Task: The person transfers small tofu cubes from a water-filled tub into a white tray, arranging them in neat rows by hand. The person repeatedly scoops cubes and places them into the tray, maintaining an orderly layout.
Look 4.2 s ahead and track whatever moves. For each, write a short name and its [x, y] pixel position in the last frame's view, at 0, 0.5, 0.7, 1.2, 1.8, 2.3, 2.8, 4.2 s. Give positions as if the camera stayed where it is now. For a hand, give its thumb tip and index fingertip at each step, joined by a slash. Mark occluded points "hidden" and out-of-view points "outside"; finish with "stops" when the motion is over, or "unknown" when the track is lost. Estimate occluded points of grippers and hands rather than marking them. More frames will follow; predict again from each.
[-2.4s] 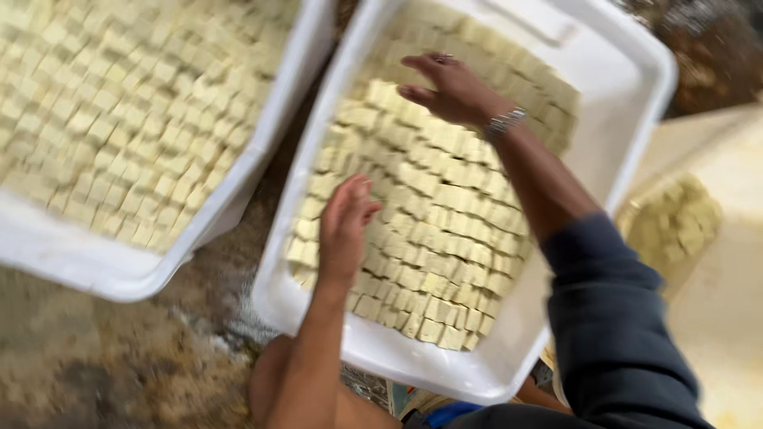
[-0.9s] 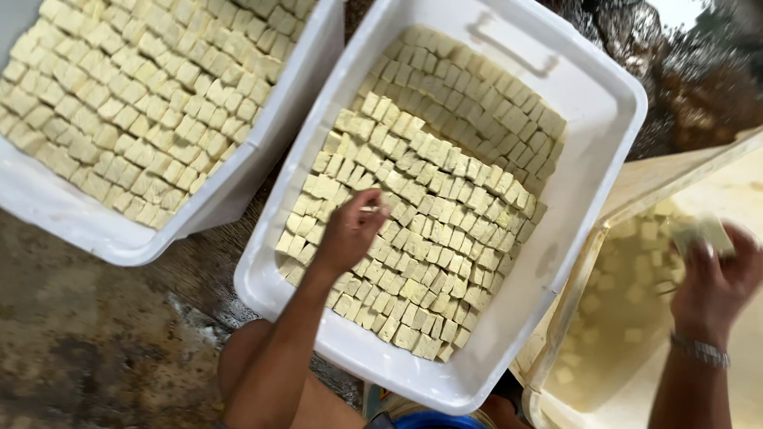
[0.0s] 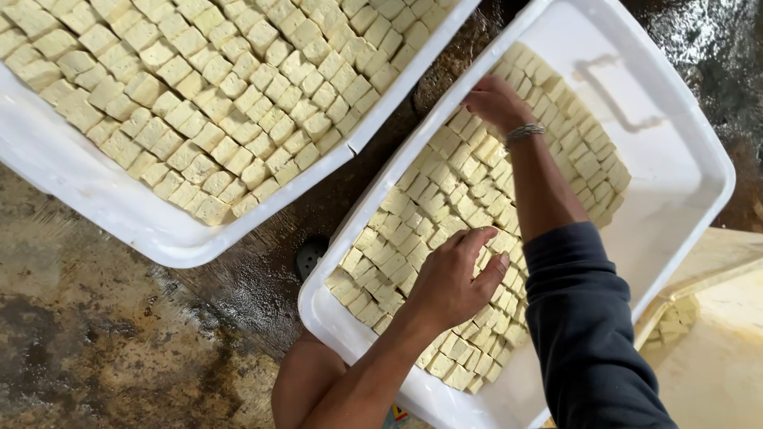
left hand: [504, 258]/[492, 232] [506, 260]/[495, 231] [507, 260]/[494, 233] [515, 150]/[493, 157] [505, 169]/[470, 173] [517, 178]/[481, 169] [581, 247]/[537, 238] [648, 263]/[665, 252]
right hand: [465, 99]/[463, 106] [487, 122]/[485, 126] [476, 138]/[480, 139] [461, 184]/[481, 167] [471, 184]/[488, 166] [473, 201]/[506, 166] [522, 252]/[534, 237] [538, 368]/[548, 363]

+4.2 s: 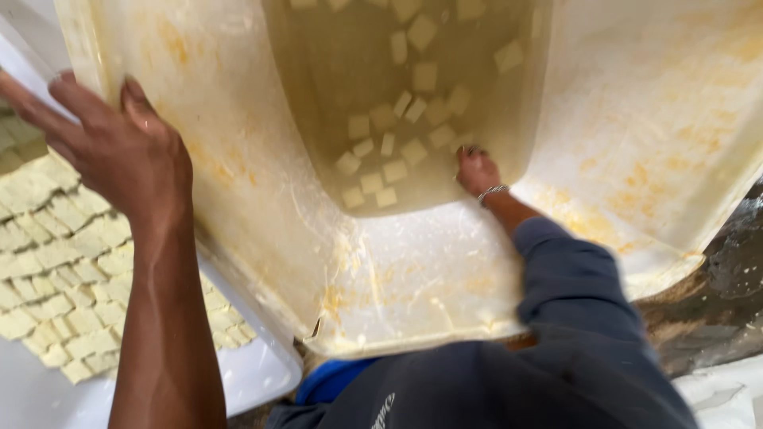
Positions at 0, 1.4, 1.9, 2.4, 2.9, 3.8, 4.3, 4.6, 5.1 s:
handful of tofu cubes: hidden hidden [435, 89] [436, 65] [427, 70] outside hidden hidden hidden
left hand: [133, 117]/[83, 102] [146, 101]/[90, 97] [149, 93]/[95, 98] [143, 83]/[81, 84] [138, 86]/[73, 77] outside/[22, 177] outside/[53, 138] [26, 97]/[109, 134] outside
right hand: [455, 178]/[462, 158] [411, 162]/[431, 136] [427, 93]/[456, 76] [421, 80]/[445, 65] [408, 88]/[431, 65] outside [134, 155]/[117, 149] [97, 149]/[105, 139] [352, 11]/[360, 11]

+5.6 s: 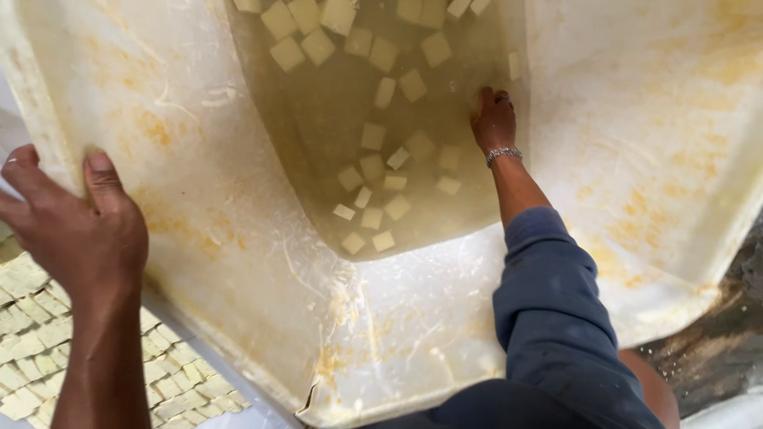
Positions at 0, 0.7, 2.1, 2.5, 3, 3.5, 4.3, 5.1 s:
row of tofu cubes: hidden [436, 167] [428, 57] [371, 41] [367, 36] [365, 57] [223, 108] outside
left hand: [95, 170]/[30, 162] [90, 171]/[36, 166] [96, 151]/[40, 161] [85, 159]/[38, 161] [92, 153]/[40, 163] [100, 149]/[48, 164] [95, 178]/[33, 178] outside
right hand: [475, 115]/[485, 93] [441, 173]/[439, 147] [415, 75]/[446, 45] [387, 66]/[371, 37] [379, 63]/[367, 25] [361, 83]/[362, 44] [202, 173]/[277, 43] outside

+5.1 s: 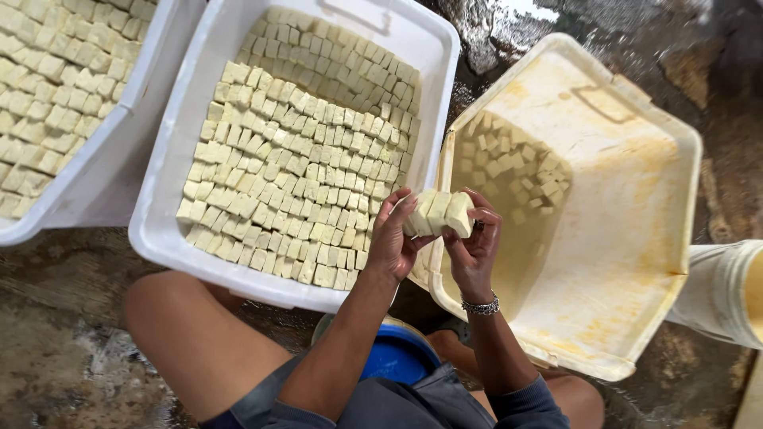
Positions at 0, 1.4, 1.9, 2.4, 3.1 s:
row of tofu cubes: [438, 213] [406, 185] [392, 86] hidden hidden
left hand: [410, 200]/[407, 191] [368, 179]/[393, 177] [371, 86]/[358, 101] [367, 91]/[361, 110] [403, 91]/[377, 79]
right hand: [445, 229]/[468, 211] [383, 210]/[422, 168] [379, 98]/[411, 66] [369, 126]/[366, 124] [437, 124]/[432, 103]

